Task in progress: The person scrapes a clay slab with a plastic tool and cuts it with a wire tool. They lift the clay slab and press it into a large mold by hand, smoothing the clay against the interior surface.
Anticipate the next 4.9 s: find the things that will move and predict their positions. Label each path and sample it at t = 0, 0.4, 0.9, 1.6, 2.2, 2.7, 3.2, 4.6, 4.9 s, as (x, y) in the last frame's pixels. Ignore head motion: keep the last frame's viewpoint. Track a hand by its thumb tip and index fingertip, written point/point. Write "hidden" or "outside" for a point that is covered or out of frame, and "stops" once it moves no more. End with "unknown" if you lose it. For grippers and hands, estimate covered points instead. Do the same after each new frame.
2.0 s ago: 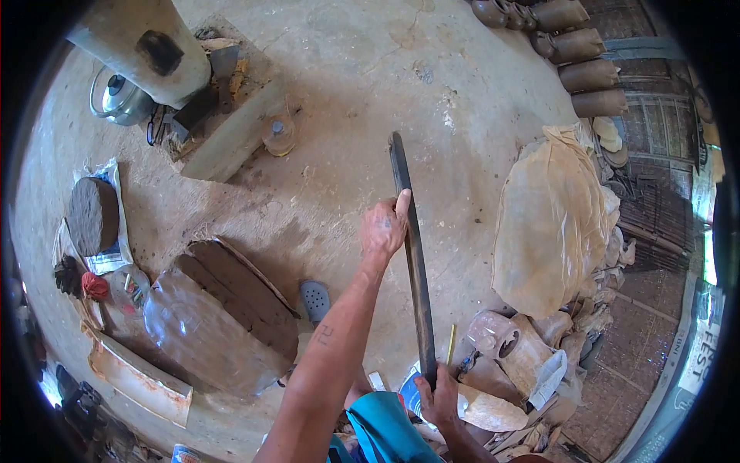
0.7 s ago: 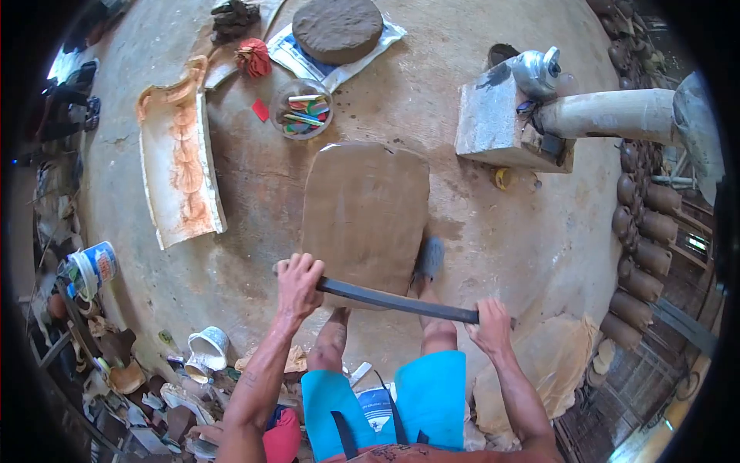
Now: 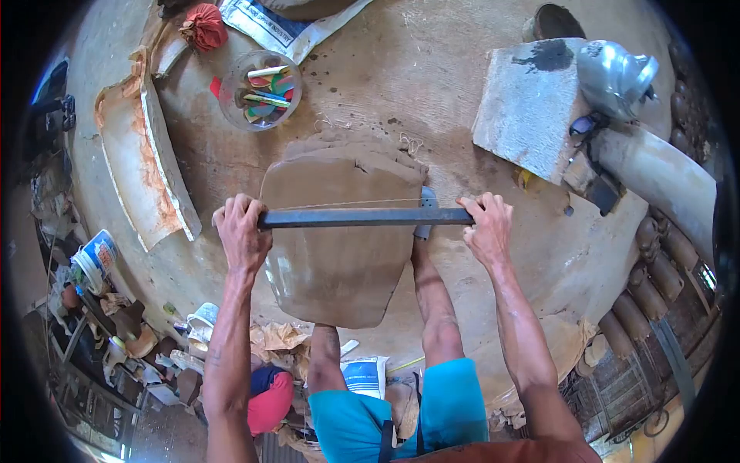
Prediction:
bow-shaped wire clay cutter: (364, 216) (339, 180) (332, 174) (345, 182) (342, 200) (339, 243) (338, 265) (334, 325) (332, 330)
left hand: (259, 220)/(262, 210) (242, 169)/(249, 150) (235, 163)/(246, 151) (245, 171)/(252, 160) (242, 194)/(249, 186) (247, 234)/(254, 228) (251, 262)/(256, 255) (268, 318)/(273, 312) (270, 319)/(274, 315)
right hand: (468, 225)/(461, 201) (440, 199)/(430, 176) (431, 188)/(419, 167) (439, 199)/(433, 183) (433, 229)/(430, 216) (422, 266)/(422, 256) (412, 292)/(410, 278) (394, 342)/(395, 333) (391, 348)/(392, 339)

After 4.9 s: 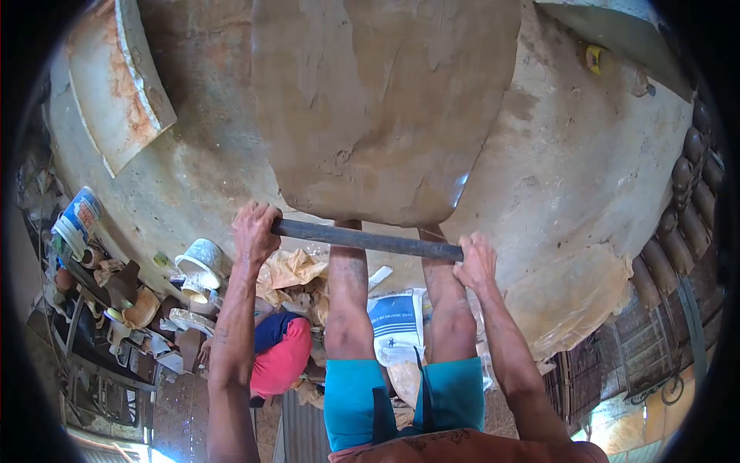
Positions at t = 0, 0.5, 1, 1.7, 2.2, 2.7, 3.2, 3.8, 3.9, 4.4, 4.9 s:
bow-shaped wire clay cutter: (368, 241) (394, 272) (588, 117) outside outside stops
clay slab: (382, 98) (382, 98) (382, 98) (382, 98) (382, 98) (388, 88) (395, 96) (434, 114) (452, 114) (407, 89) (455, 97)
left hand: (270, 225)/(276, 215) (290, 256)/(305, 229) (331, 269)/(321, 242) (584, 207)/(571, 182) (556, 184)/(537, 163) outside outside outside outside outside/(301, 12) outside/(191, 212)
right hand: (461, 260)/(463, 245) (485, 294)/(488, 281) (622, 288)/(636, 268) unknown

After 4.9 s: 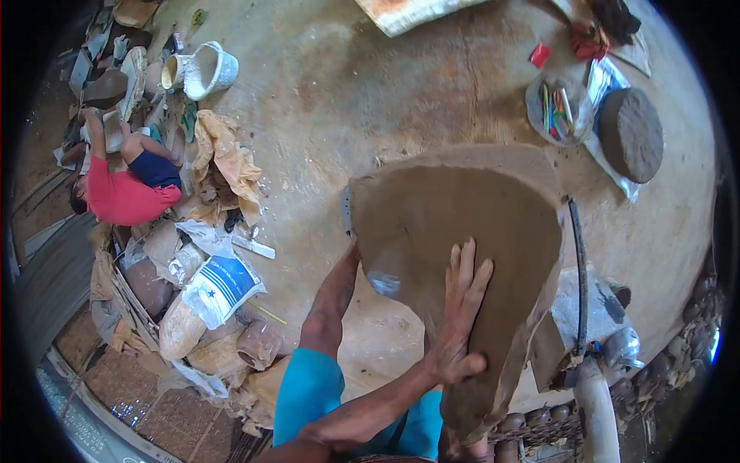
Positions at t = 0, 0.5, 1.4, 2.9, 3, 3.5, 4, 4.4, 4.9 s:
clay slab: (468, 272) (431, 435) (262, 162) outside outside outside outside outside outside
left hand: (481, 368)/(485, 257) outside unknown
right hand: (486, 364)/(463, 348) outside/(424, 438) (193, 217)/(230, 189) outside unknown

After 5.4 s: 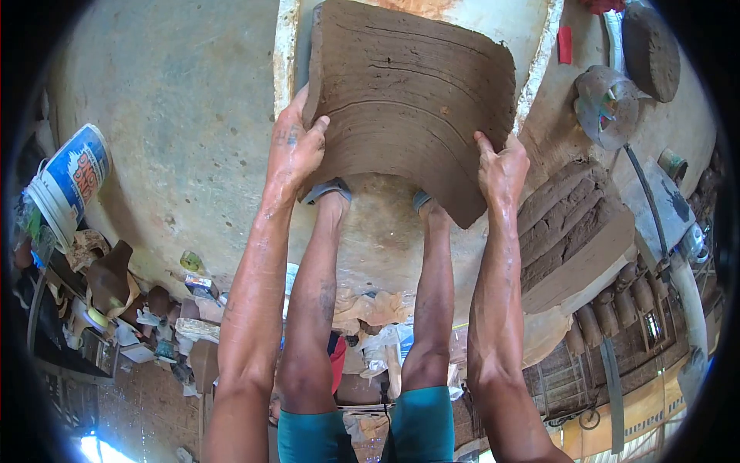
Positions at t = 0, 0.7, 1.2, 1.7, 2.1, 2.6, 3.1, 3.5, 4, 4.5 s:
clay slab: (407, 98) (411, 96) (408, 108) (414, 91) (417, 90) (413, 88) (412, 85) (393, 90) stops
red plastic scraper: (564, 45) (564, 45) (564, 45) (564, 45) (564, 45) (564, 45) (564, 45) (564, 45) (565, 37) (597, 57)
left hand: (325, 113)/(319, 83) (331, 93)/(327, 62) (317, 107)/(311, 76) (312, 95)/(263, 56) (315, 76)/(303, 33) (309, 70)/(313, 22) (318, 57)/(298, 12) (312, 52)/(313, 10) (323, 63)/(311, 19) (338, 67)/(303, 10)
right hand: (479, 130)/(493, 126) (487, 124)/(498, 115) (480, 133)/(491, 127) (495, 136)/(524, 122) (496, 109)/(527, 84) (499, 100)/(528, 71) (501, 91)/(537, 69) (510, 96)/(550, 71) (564, 48)/(580, 39) (623, 78)/(625, 72)

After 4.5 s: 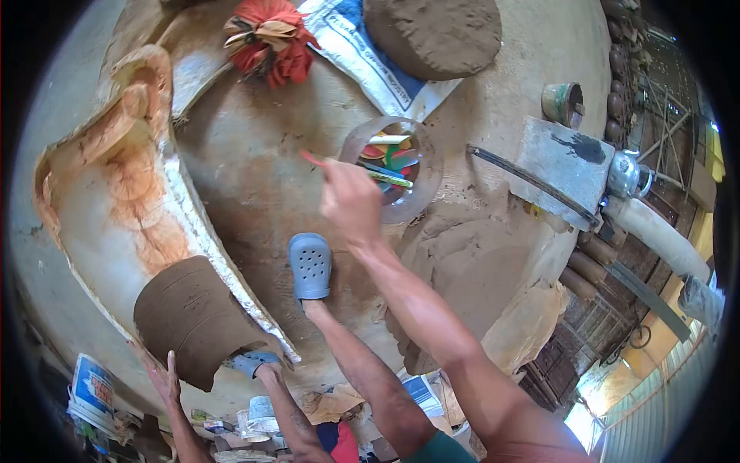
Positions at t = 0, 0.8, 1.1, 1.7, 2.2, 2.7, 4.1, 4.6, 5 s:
red plastic scraper: (313, 159) (415, 160) (510, 249) (442, 258) (432, 321) (433, 349) (453, 333) (482, 291) (472, 314)
left hand: (168, 349)/(135, 335) (335, 393)/(294, 374) (307, 423)/(272, 405) (329, 431)/(302, 416) (366, 430)/(343, 420) (399, 414)/(364, 407) (391, 403)/(364, 397) stops
right hand: (336, 172)/(334, 160) (422, 172)/(422, 168) (523, 256)/(527, 251) (467, 287)/(465, 280) (445, 341)/(445, 337) (452, 362)/(451, 356) (461, 348)/(460, 343) (499, 313)/(496, 309) (485, 326)/(483, 322)

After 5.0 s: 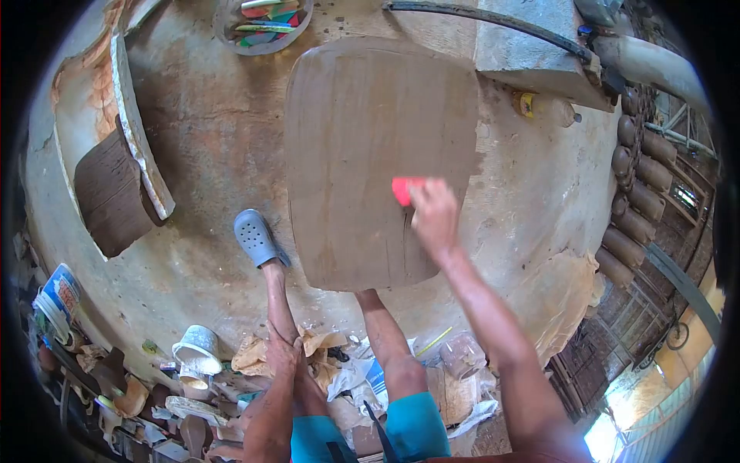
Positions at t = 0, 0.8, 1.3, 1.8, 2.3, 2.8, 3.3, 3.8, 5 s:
red plastic scraper: (408, 190) (451, 77) (427, 272) (407, 269) (328, 267) (461, 191) (333, 38) (297, 244) (352, 279)
left hand: (299, 339)/(263, 318) (301, 338)/(265, 317) (298, 339)/(264, 317) (290, 338)/(257, 312) (279, 332)/(248, 301) (278, 331)/(246, 299) (280, 333)/(248, 301) (283, 334)/(250, 304) (275, 329)/(247, 298)
right hand: (419, 196)/(412, 185) (470, 90)/(461, 80) (429, 278)/(426, 272) (402, 279)/(405, 274) (331, 283)/(334, 282) (462, 179)/(459, 188) (345, 46)/(346, 46) (309, 254)/(303, 241) (372, 285)/(367, 274)

